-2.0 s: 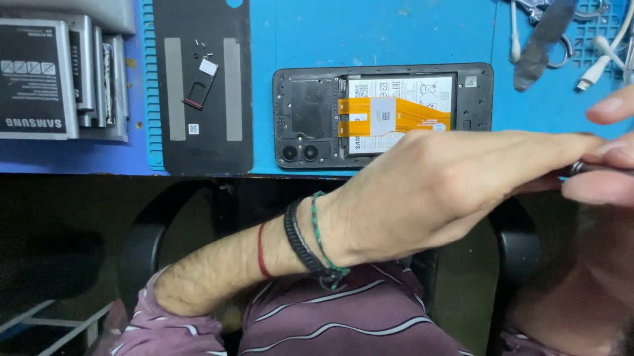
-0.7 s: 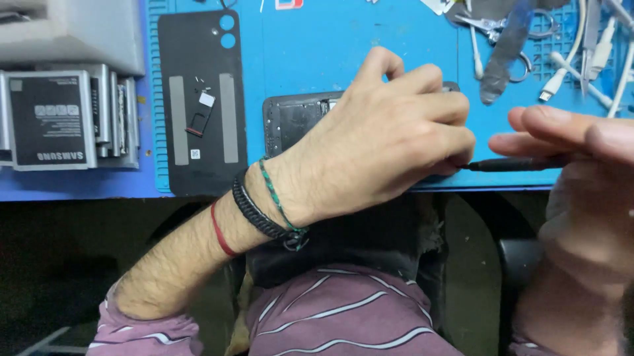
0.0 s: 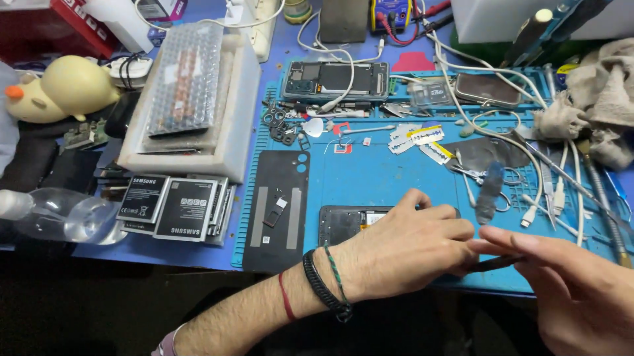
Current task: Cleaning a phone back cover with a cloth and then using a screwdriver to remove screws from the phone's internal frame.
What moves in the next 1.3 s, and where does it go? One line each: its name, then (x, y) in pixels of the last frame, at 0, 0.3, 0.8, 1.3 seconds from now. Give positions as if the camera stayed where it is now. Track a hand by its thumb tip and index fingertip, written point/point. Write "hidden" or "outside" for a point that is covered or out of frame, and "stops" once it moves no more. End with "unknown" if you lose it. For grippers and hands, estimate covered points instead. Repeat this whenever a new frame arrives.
black precision screwdriver: (498, 263) (497, 262) (542, 264) (524, 209)
left hand: (455, 261)/(461, 269) (457, 260)/(472, 257) (462, 247)/(455, 266) (252, 194)/(253, 204)
right hand: (520, 256)/(505, 232) (521, 259)/(515, 229) (580, 254)/(602, 222) (522, 218)/(515, 191)

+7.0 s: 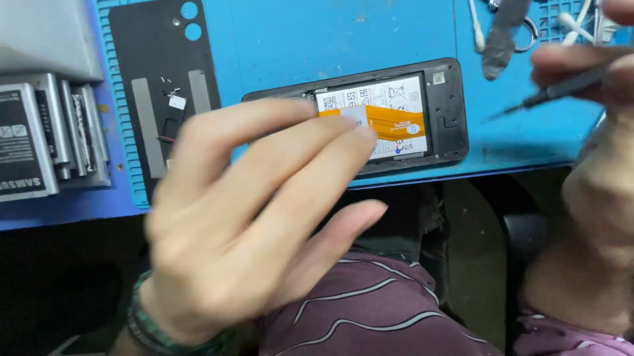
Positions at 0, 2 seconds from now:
black precision screwdriver: (567, 87) (567, 129)
left hand: (387, 202)/(376, 131) (477, 159)/(516, 113)
right hand: outside/(596, 21) (517, 145)/(559, 122)

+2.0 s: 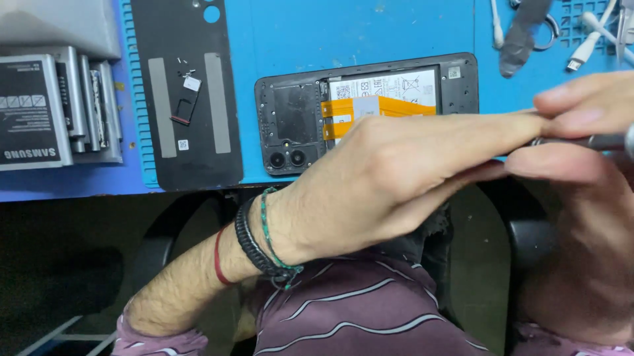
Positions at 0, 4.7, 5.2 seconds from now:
left hand: (491, 167)/(534, 123) (411, 180)/(386, 54) unknown

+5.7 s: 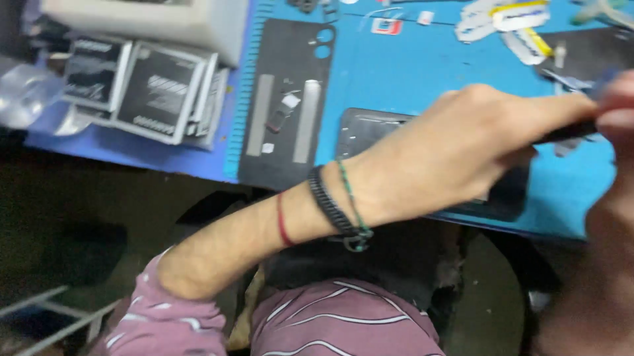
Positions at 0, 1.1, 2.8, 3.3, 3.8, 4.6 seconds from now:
black precision screwdriver: (570, 132) (582, 144) hidden hidden (562, 185) (493, 156)
left hand: (516, 145)/(593, 113) (489, 143)/(502, 155) (367, 104)/(394, 83) (242, 81)/(277, 64) (399, 214)/(388, 103) (375, 221)/(355, 116)
right hand: (626, 131)/(602, 135) (586, 139)/outside unknown

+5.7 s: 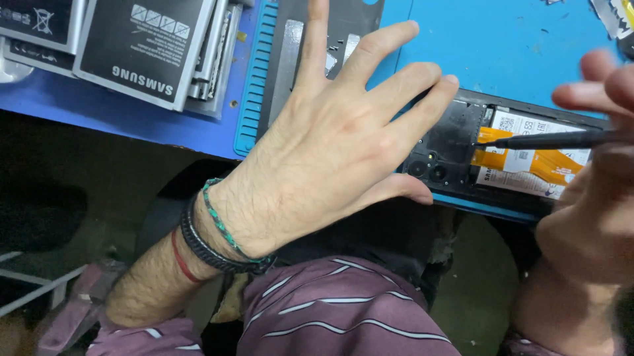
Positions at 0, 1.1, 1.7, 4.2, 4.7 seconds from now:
black precision screwdriver: (565, 140) (537, 137) (575, 135) (563, 162) (540, 166)
left hand: (428, 199)/(444, 77) (554, 166)/(538, 142) (565, 173)/(561, 110) (411, 188)/(437, 122) (415, 188)/(443, 99)
right hand: outside/(615, 80) (587, 105)/(567, 110) outside/(630, 86) outside/(585, 143) (612, 170)/(570, 169)

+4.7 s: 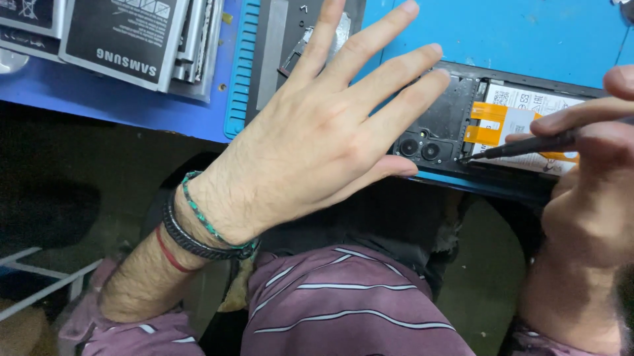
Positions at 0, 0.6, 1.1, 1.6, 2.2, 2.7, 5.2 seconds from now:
black precision screwdriver: (543, 144) (553, 152) (562, 156) (548, 177) (548, 159) (554, 171) (587, 72)
left hand: (413, 171)/(436, 74) (413, 173)/(443, 85) (415, 170)/(450, 66) (510, 178)/(511, 168) (543, 180)/(483, 159) (474, 149)/(454, 137) (447, 177)/(458, 54)
right hand: (618, 144)/(575, 147) (611, 161)/(530, 156) (598, 173)/(564, 109) (593, 185)/(521, 156) (585, 149)/(548, 122) (507, 216)/(530, 170) outside/(621, 56)

